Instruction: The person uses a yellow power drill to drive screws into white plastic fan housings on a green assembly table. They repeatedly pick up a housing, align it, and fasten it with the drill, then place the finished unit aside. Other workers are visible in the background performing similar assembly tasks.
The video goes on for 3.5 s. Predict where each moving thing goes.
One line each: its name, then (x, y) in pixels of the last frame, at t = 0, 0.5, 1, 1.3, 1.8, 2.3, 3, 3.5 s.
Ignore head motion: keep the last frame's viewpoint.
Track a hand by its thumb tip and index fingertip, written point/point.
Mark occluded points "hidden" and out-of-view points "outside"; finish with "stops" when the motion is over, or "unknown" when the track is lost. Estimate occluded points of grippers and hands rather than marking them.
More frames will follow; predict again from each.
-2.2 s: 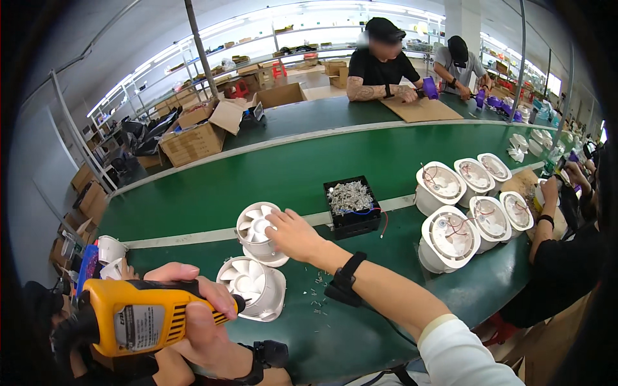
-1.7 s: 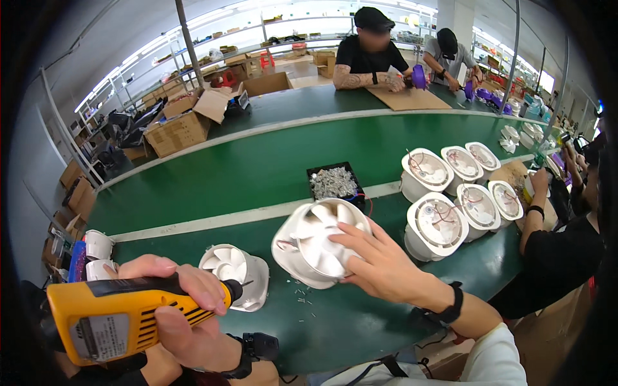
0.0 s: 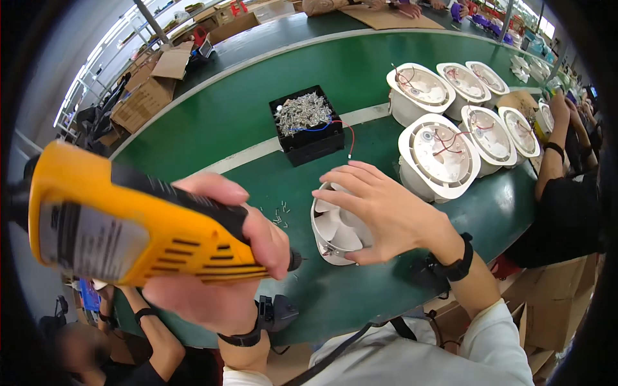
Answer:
yellow power drill: (150, 227) (209, 251) (184, 233) (184, 220) (187, 213) (193, 206) (187, 192) (160, 216)
white plastic fan housing: (343, 224) (376, 193) (348, 177) (339, 168) (338, 166) (339, 172) (345, 184) (327, 179)
left hand: (128, 286)/(222, 176) (231, 327)/(274, 194) (181, 314)/(239, 177) (187, 279)/(246, 172) (188, 279)/(248, 172) (203, 261)/(259, 171) (174, 234)/(236, 153) (149, 283)/(233, 178)
right hand: (347, 251)/(329, 191) (339, 207)/(332, 178) (336, 175)/(329, 167) (339, 172)/(333, 166) (338, 171)/(332, 165) (336, 170)/(331, 165) (357, 175)/(356, 174) (363, 177)/(347, 164)

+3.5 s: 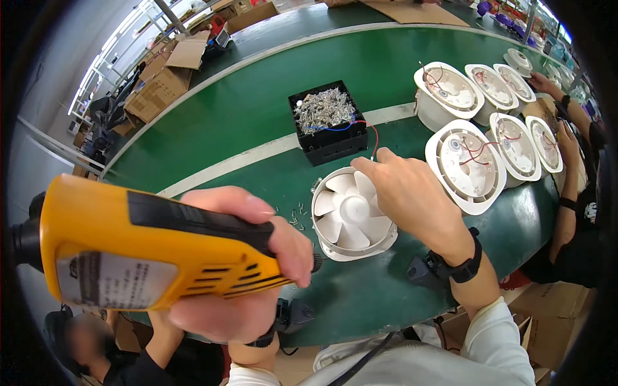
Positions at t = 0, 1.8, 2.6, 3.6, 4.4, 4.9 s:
yellow power drill: (159, 251) (154, 263) (250, 321) (211, 244) (260, 310) (263, 304)
white plastic fan housing: (353, 213) (353, 217) (354, 219) (353, 214) (339, 219) (340, 217)
left hand: (154, 327)/(243, 198) (122, 327)/(197, 200) outside/(323, 246) (228, 304)/(270, 193) outside/(315, 234) (276, 382)/(326, 241)
right hand: (386, 183)/(369, 169) (382, 183)/(375, 174) (379, 188)/(376, 181) (376, 170)/(371, 158) (374, 194)/(366, 180) (370, 193)/(363, 181)

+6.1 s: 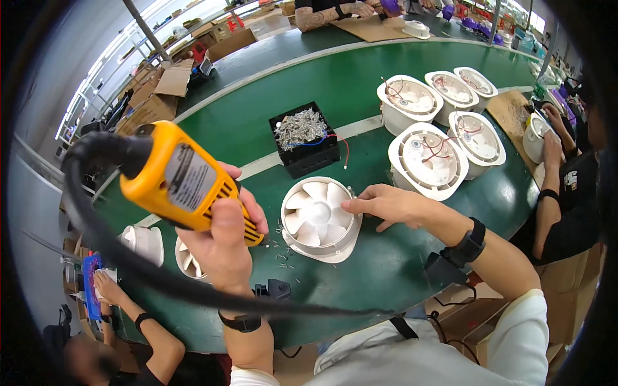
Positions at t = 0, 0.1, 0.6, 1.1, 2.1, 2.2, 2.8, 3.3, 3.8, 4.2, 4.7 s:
yellow power drill: (188, 183) (184, 188) (139, 213) (120, 228) (94, 256) (93, 255) (107, 272) (120, 261) (120, 259) (122, 259) (114, 273)
white plastic fan housing: (321, 219) (318, 223) (313, 220) (317, 220) (349, 198) (350, 195) (351, 200) (373, 196) (383, 191) (423, 179) (439, 160)
left hand: (221, 203)/(226, 171) (222, 208)/(224, 173) (178, 240)/(185, 185) (150, 256)/(164, 194) (103, 282)/(132, 208) (103, 282)/(132, 208) (102, 293)/(129, 215) (110, 278)/(136, 216) (115, 276)/(138, 216) (117, 277)/(141, 217) (119, 293)/(139, 223)
right hand: (343, 202)/(359, 210) (339, 208)/(355, 213) (332, 199)/(349, 198) (338, 203)/(350, 181) (385, 241)/(397, 166) (386, 239)/(405, 157) (385, 256)/(361, 235) (382, 239)/(382, 209) (390, 228)/(392, 201) (420, 219)/(426, 192) (437, 194)/(446, 167)

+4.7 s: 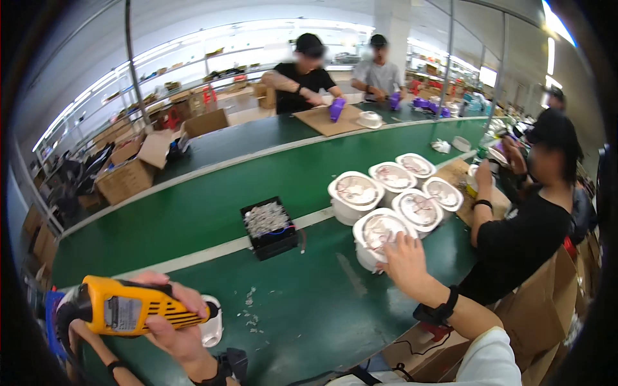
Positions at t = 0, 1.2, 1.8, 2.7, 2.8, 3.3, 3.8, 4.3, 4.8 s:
yellow power drill: (137, 307) (100, 353) (199, 277) (267, 287) (266, 290) (208, 283) (207, 270) (204, 267) (221, 259)
white plastic fan housing: (208, 323) (264, 289) (306, 291) (305, 286) (304, 287) (303, 281) (301, 285) (307, 298) (307, 297)
left hand: (148, 321)/(158, 274) (110, 374)/(111, 315) (190, 304)/(231, 262) (282, 320)/(279, 276) (283, 322)/(280, 280) (206, 308)/(218, 258) (207, 284)/(228, 247) (211, 288)/(234, 252) (257, 267)/(256, 252)
right hand: (384, 266)/(391, 243) (282, 259)/(276, 253) (302, 264)/(296, 265) (296, 263)/(290, 263) (295, 263)/(289, 264) (299, 257)/(294, 257) (288, 265)/(286, 268) (294, 285)/(284, 287) (290, 286)/(286, 288)

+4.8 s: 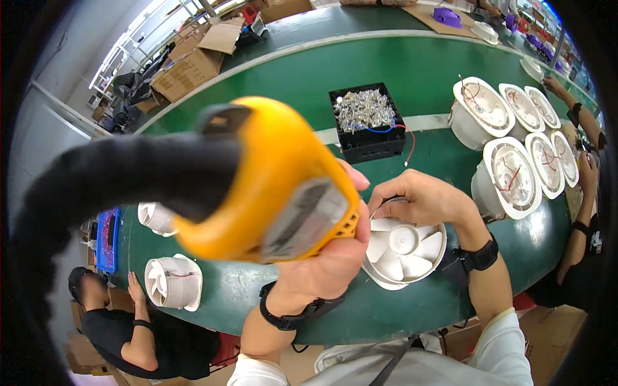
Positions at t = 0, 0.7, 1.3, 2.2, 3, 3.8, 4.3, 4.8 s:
yellow power drill: (270, 183) (275, 207) (311, 182) (176, 223) (282, 242) (290, 224) (295, 222) (237, 243)
white plastic fan housing: (402, 243) (404, 244) (406, 245) (379, 212) (401, 218) (399, 220) (398, 221) (391, 221)
left hand: (354, 244)/(347, 167) (366, 284)/(354, 175) (377, 276)/(358, 187) (213, 279)/(261, 160) (273, 326)/(341, 189) (275, 315)/(344, 179) (291, 309)/(350, 187) (255, 307)/(286, 166)
right hand: (380, 216)/(373, 216) (381, 216)/(373, 216) (381, 215)/(372, 214) (413, 178)/(411, 169) (418, 175)/(413, 172) (416, 177)/(412, 174) (414, 177)/(411, 174) (411, 178)/(412, 179)

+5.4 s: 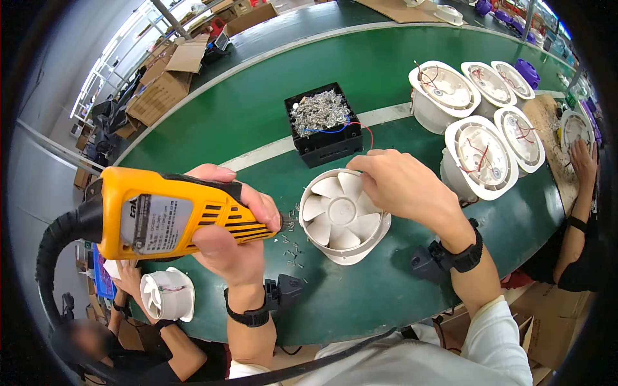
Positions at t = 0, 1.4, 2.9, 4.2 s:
yellow power drill: (179, 214) (218, 280) (182, 186) (277, 145)
left hand: (191, 237)/(227, 165) (231, 348)/(286, 219) (216, 199)/(228, 162) (290, 178)/(271, 162)
right hand: (372, 178)/(363, 173) (365, 179)/(359, 176) (382, 202)/(396, 208) (382, 206)/(389, 214)

